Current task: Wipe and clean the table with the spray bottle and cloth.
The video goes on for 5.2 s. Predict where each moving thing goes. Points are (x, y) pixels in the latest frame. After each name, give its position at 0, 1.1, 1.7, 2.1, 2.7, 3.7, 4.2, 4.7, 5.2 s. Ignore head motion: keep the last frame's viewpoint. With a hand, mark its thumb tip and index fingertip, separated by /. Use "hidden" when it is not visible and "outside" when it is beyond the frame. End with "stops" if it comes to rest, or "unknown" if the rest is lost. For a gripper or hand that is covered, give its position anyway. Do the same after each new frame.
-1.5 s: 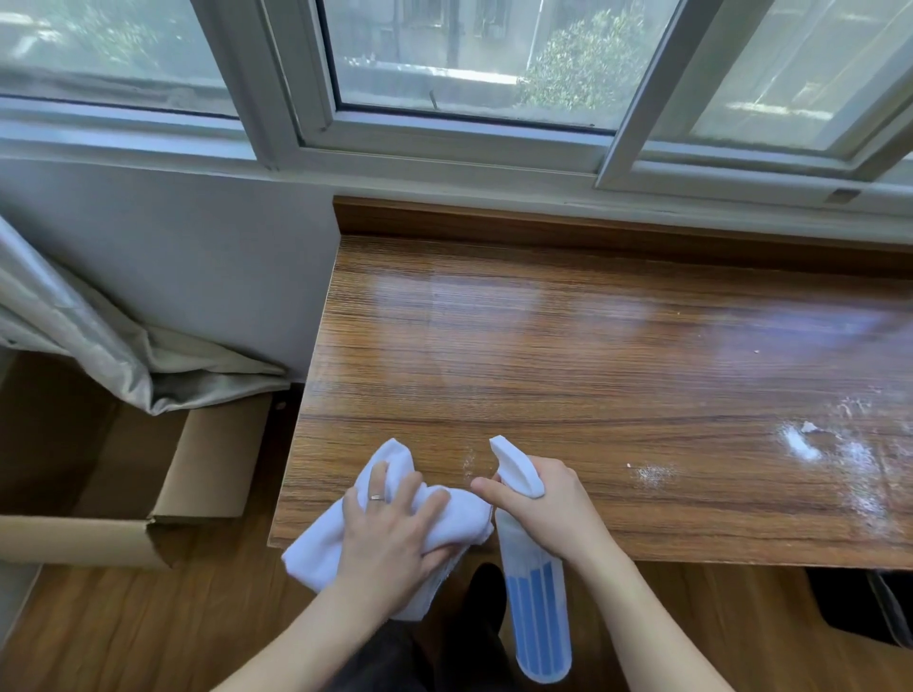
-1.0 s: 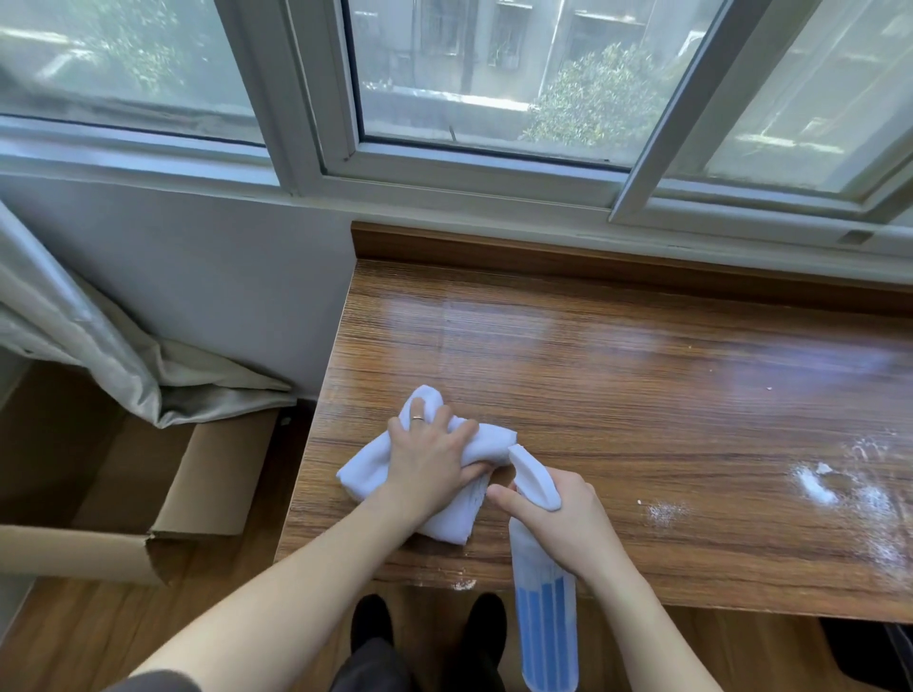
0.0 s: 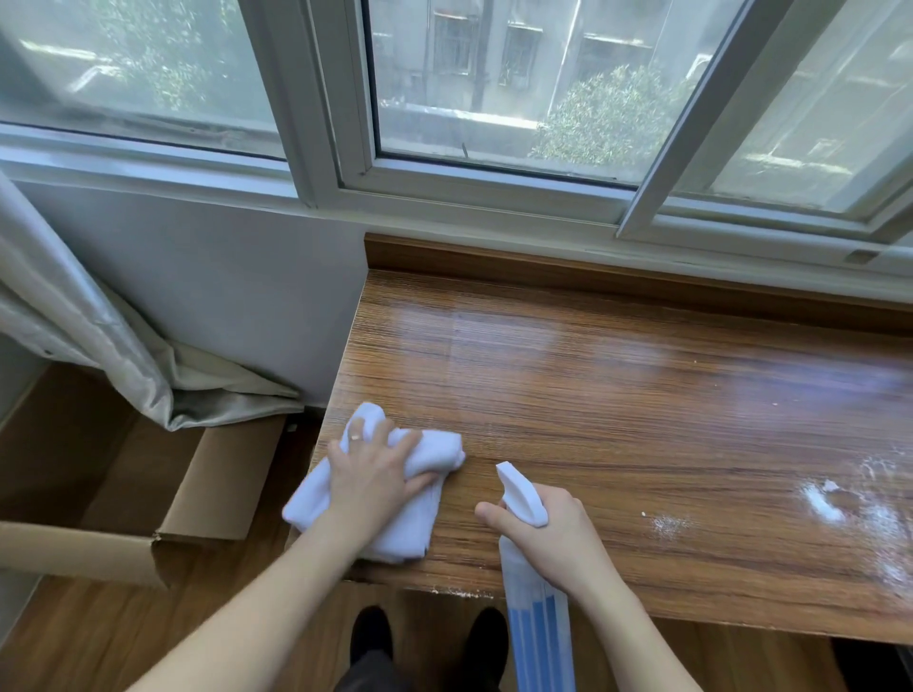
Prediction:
white cloth: (375, 485) (434, 572) (338, 532) (454, 550) (423, 539) (444, 533) (441, 570) (429, 504) (433, 504)
spray bottle with blue liquid: (534, 588) (531, 583) (524, 578) (563, 580) (600, 558) (577, 560) (575, 569) (593, 560) (615, 542)
left hand: (434, 475)/(406, 456) (514, 601)/(518, 546) (404, 523)/(374, 500) (522, 561)/(503, 527) (488, 530)/(452, 501) (509, 534)/(473, 502) (512, 581)/(477, 535) (491, 498)/(455, 469) (498, 496)/(460, 467)
right hand: (477, 501)/(514, 526) (479, 506)/(515, 532) (468, 503)/(507, 529) (517, 502)/(552, 531) (540, 482)/(577, 505) (519, 474)/(547, 492) (518, 483)/(548, 503) (536, 472)/(581, 496) (552, 464)/(582, 485)

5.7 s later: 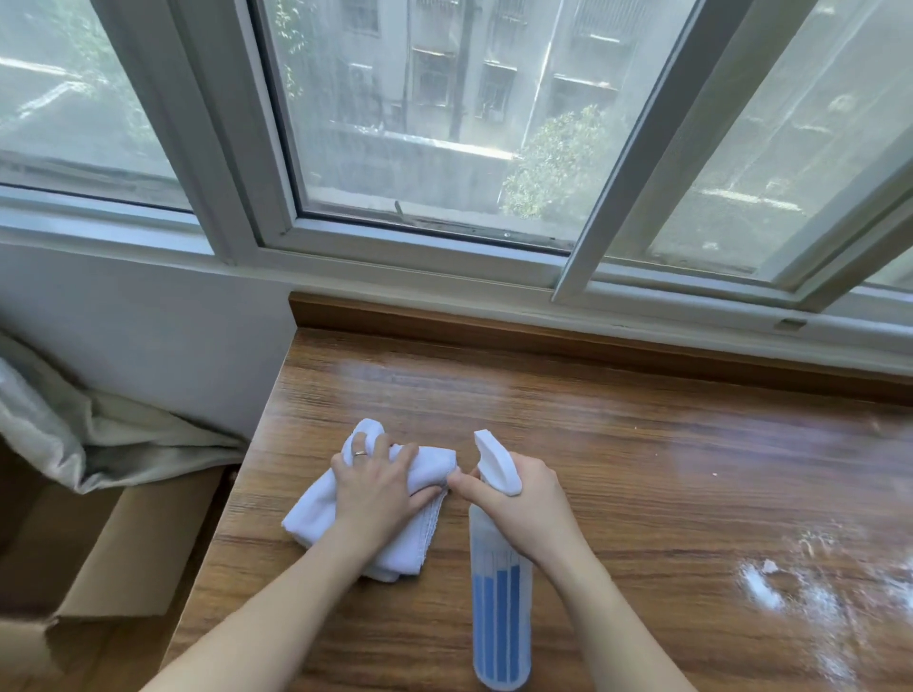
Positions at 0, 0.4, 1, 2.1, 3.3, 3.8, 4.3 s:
white cloth: (372, 501) (395, 415) (391, 467) (406, 475) (425, 529) (440, 459) (448, 392)
spray bottle with blue liquid: (499, 562) (500, 499) (518, 478) (527, 462) (565, 496) (581, 506) (589, 498)
left hand: (438, 490)/(400, 477) (450, 401)/(421, 379) (450, 455)/(421, 431) (464, 466)/(435, 439) (482, 523)/(453, 486) (496, 446)/(460, 430) (494, 371)/(465, 355)
right hand: (450, 474)/(481, 495) (463, 420)/(489, 442) (477, 407)/(501, 428) (489, 391)/(511, 416) (523, 414)/(548, 441) (539, 426)/(563, 451) (545, 425)/(567, 450)

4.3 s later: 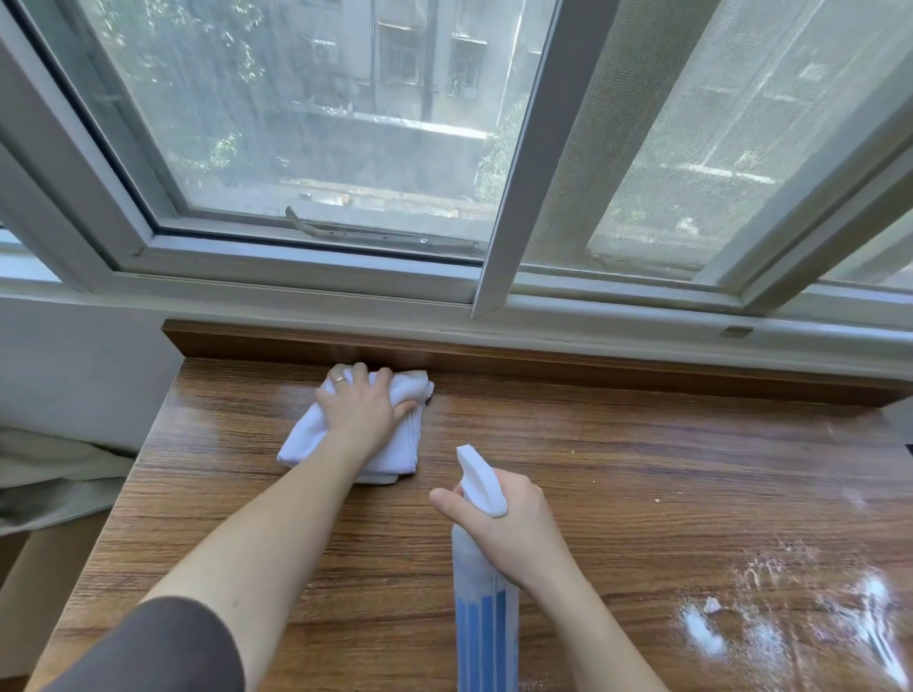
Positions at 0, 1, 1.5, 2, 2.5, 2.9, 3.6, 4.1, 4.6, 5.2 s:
white cloth: (361, 425) (366, 525) (374, 428) (346, 488) (332, 541) (355, 582) (397, 454) (382, 676) (384, 557) (377, 662)
spray bottle with blue liquid: (484, 576) (493, 567) (514, 596) (529, 671) outside outside (548, 660) outside outside outside
left hand: (413, 398)/(382, 379) (429, 503)/(397, 480) (424, 403)/(394, 385) (401, 459)/(368, 436) (396, 514)/(362, 482) (422, 558)/(383, 532) (449, 429)/(418, 409) (452, 660)/(417, 620) (442, 541)/(406, 519) (448, 659)/(412, 609)
right hand: (434, 487)/(467, 510) (446, 481)/(477, 506) (457, 511)/(512, 536) (459, 576)/(520, 594) (442, 633)/(502, 663) (451, 589)/(508, 621) (494, 549)/(540, 574) (505, 573)/(546, 598) (493, 615)/(547, 641) (478, 661)/(515, 679)

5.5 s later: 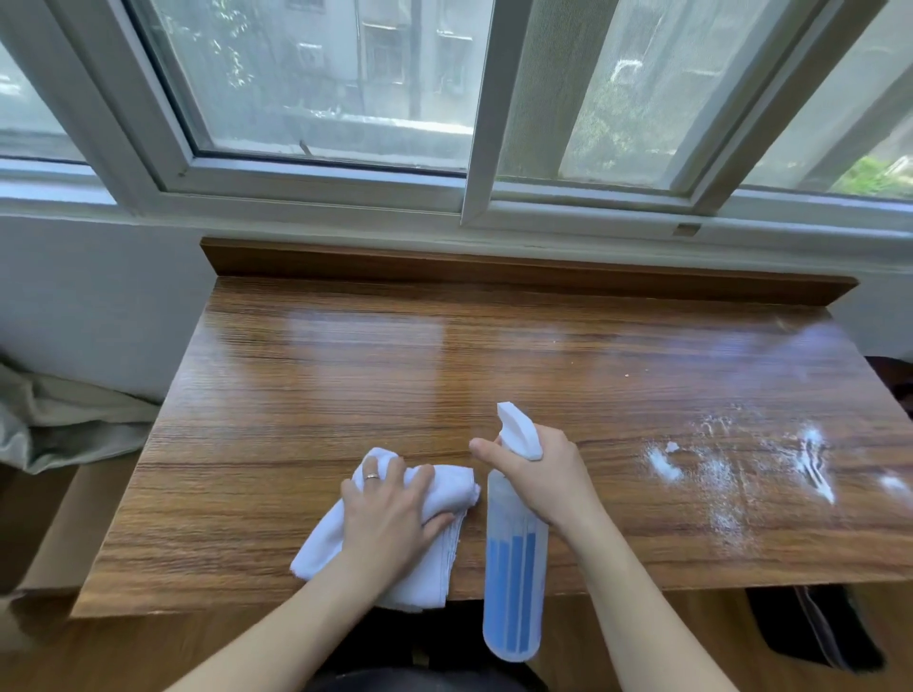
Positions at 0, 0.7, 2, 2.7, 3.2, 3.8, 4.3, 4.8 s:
white cloth: (389, 529) (400, 502) (393, 534) (436, 453) (467, 509) (491, 559) (488, 486) (487, 584)
spray bottle with blue liquid: (516, 532) (565, 575) (607, 662) (628, 627) (628, 593) (633, 605) (645, 608) (637, 597)
left hand: (449, 519)/(417, 487) (454, 490)/(423, 462) (451, 502)/(414, 488) (485, 420)/(455, 404) (521, 491)/(486, 474) (553, 541)/(513, 524) (537, 465)/(507, 441) (556, 589)/(514, 540)
right hand: (473, 439)/(500, 463) (511, 479)/(541, 499) (533, 575)/(579, 587) (562, 547)/(593, 558) (572, 512)/(596, 525) (575, 524)/(601, 540) (589, 526)/(611, 539) (580, 517)/(601, 526)

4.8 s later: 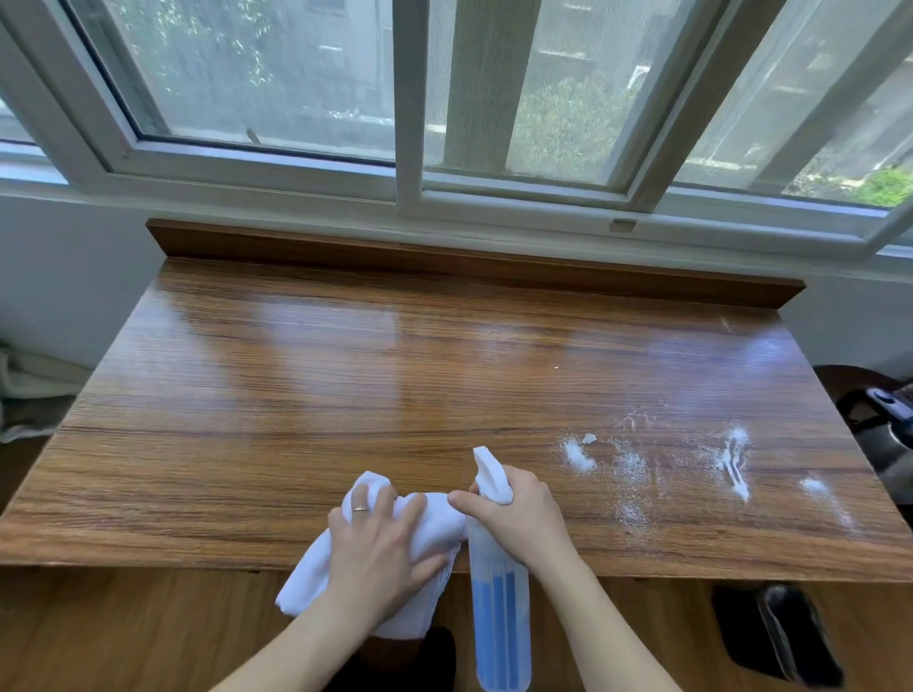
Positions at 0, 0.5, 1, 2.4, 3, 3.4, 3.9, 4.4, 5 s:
white cloth: (377, 556) (390, 491) (365, 564) (391, 559) (400, 426) (394, 444) (395, 461) (409, 378) (406, 418)
spray bottle with blue liquid: (498, 571) (503, 557) (502, 557) (512, 544) (495, 476) (491, 442) (508, 418) (510, 393) (510, 374)
left hand: (442, 565)/(413, 517) (447, 484)/(406, 461) (427, 554)/(393, 522) (452, 551)/(419, 522) (443, 408)/(411, 403) (444, 432)/(417, 417) (447, 449)/(420, 428) (451, 362)/(416, 359) (454, 400)/(426, 390)
right hand: (453, 492)/(479, 503) (455, 480)/(482, 493) (453, 481)/(480, 493) (465, 463)/(492, 476) (454, 410)/(479, 426) (452, 376)/(479, 393) (461, 363)/(488, 377) (466, 336)/(489, 349) (465, 313)/(490, 330)

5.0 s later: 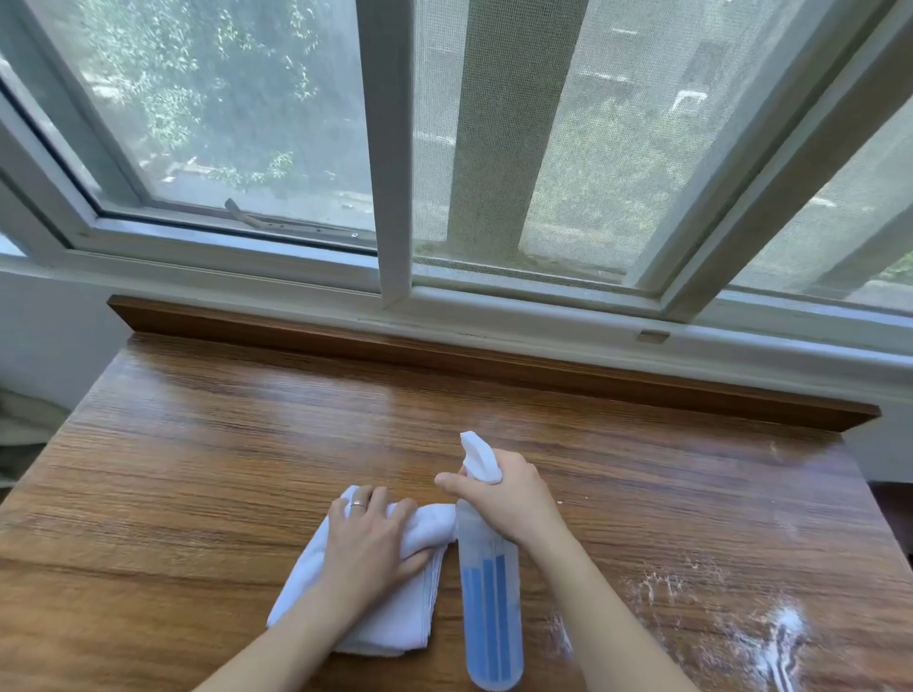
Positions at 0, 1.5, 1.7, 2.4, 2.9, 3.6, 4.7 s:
white cloth: (365, 572) (385, 473) (390, 443) (385, 503) (400, 419) (392, 507) (417, 454)
spray bottle with blue liquid: (489, 561) (490, 527) (491, 522) (495, 524) (527, 545) (581, 635) (578, 605)
left hand: (427, 551)/(395, 531) (437, 459)/(408, 444) (437, 435)/(407, 418) (446, 481)/(423, 459) (439, 412)/(420, 391) (450, 483)/(425, 462) (462, 429)/(441, 413)
right hand: (439, 471)/(472, 485) (446, 445)/(472, 461) (447, 441)/(474, 457) (454, 447)/(481, 466) (484, 464)/(515, 485) (521, 545)/(564, 562) (526, 523)/(578, 547)

